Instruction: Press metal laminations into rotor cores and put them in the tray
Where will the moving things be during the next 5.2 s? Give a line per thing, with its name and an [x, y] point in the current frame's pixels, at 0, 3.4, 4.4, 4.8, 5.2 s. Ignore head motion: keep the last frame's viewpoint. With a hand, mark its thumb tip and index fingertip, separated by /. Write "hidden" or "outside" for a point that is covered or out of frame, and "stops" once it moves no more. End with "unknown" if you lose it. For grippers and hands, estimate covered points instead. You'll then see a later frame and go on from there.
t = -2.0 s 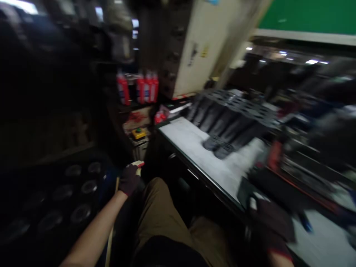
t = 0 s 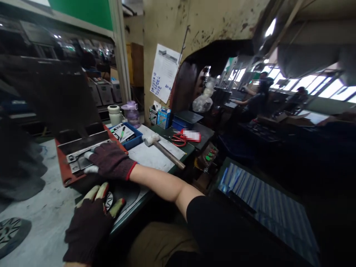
round slotted metal rotor core: [107, 202] [110, 198] [115, 201] [116, 196] [117, 195]
left hand: [120, 198]/[111, 182] [125, 193]/[113, 178] [124, 200]/[106, 182] stops
right hand: [86, 172]/[90, 157] [94, 168]/[94, 155] [110, 194]/[111, 192] [96, 166]/[97, 155] [112, 180]/[107, 180]

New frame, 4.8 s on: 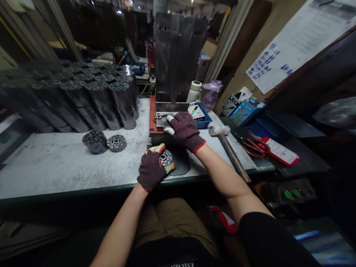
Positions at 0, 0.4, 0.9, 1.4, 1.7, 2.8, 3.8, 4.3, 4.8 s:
left hand: [171, 163]/[164, 145] [171, 163]/[165, 144] [172, 163]/[165, 145] [171, 162]/[168, 148] [168, 164]/[171, 156] [165, 163]/[170, 153] [172, 163]/[165, 144] stops
right hand: [166, 128]/[168, 119] [172, 145]/[168, 143] [174, 149]/[171, 147] [174, 149]/[171, 152] [167, 156]/[163, 155] [163, 157]/[164, 155] [168, 131]/[171, 119] [166, 160]/[164, 156] [164, 154]/[164, 153]

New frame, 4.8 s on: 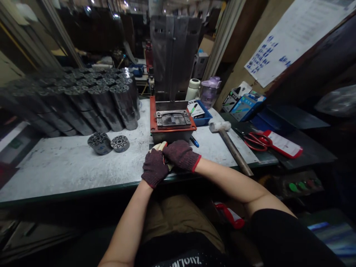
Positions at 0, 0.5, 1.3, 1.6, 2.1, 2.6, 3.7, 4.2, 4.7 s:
left hand: [172, 162]/[167, 143] [173, 160]/[171, 146] [173, 161]/[174, 147] [174, 161]/[168, 144] [172, 163]/[169, 145] [173, 161]/[167, 144] [171, 161]/[166, 144] [170, 161]/[166, 143] [173, 159]/[170, 145]
right hand: [166, 153]/[167, 152] [168, 128]/[170, 124] [168, 129]/[171, 119] [171, 135]/[170, 133] [168, 155]/[165, 152] [169, 128]/[170, 125] [169, 139]/[168, 135] [167, 153]/[166, 150] [168, 129]/[169, 127]

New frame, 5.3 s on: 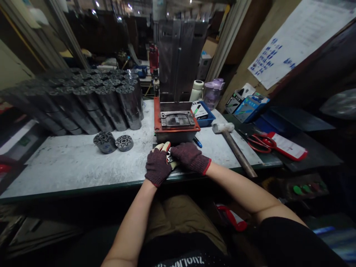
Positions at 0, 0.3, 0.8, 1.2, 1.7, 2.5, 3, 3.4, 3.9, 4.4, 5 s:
right hand: [170, 153]/[168, 150] [170, 139]/[171, 129] [173, 142]/[171, 139] [169, 154]/[167, 152] [170, 128]/[173, 117] [175, 153]/[173, 151] [170, 152]/[168, 149] [170, 130]/[173, 118] [169, 156]/[168, 153] [170, 127]/[173, 118] [170, 154]/[169, 151]

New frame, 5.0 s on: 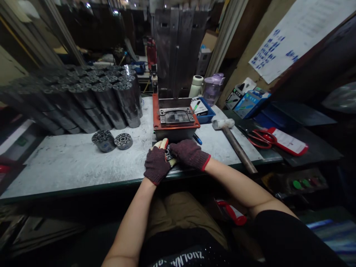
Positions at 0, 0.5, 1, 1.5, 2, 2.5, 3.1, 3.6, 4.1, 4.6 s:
left hand: [173, 158]/[167, 140] [174, 158]/[175, 144] [173, 158]/[167, 141] [175, 157]/[167, 140] [174, 157]/[168, 141] [173, 157]/[165, 141] [172, 157]/[167, 141] [170, 157]/[167, 141] [175, 156]/[171, 143] [172, 158]/[168, 141]
right hand: [170, 152]/[169, 149] [169, 125]/[172, 115] [174, 150]/[171, 147] [171, 138]/[171, 132] [174, 130]/[172, 128] [167, 148]/[167, 141] [171, 141]/[170, 137] [166, 148]/[167, 147] [169, 124]/[172, 118] [168, 151]/[166, 147]

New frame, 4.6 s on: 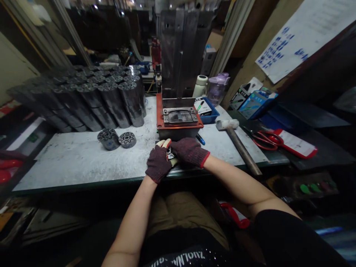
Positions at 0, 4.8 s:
round slotted metal rotor core: [170, 154] [178, 151]

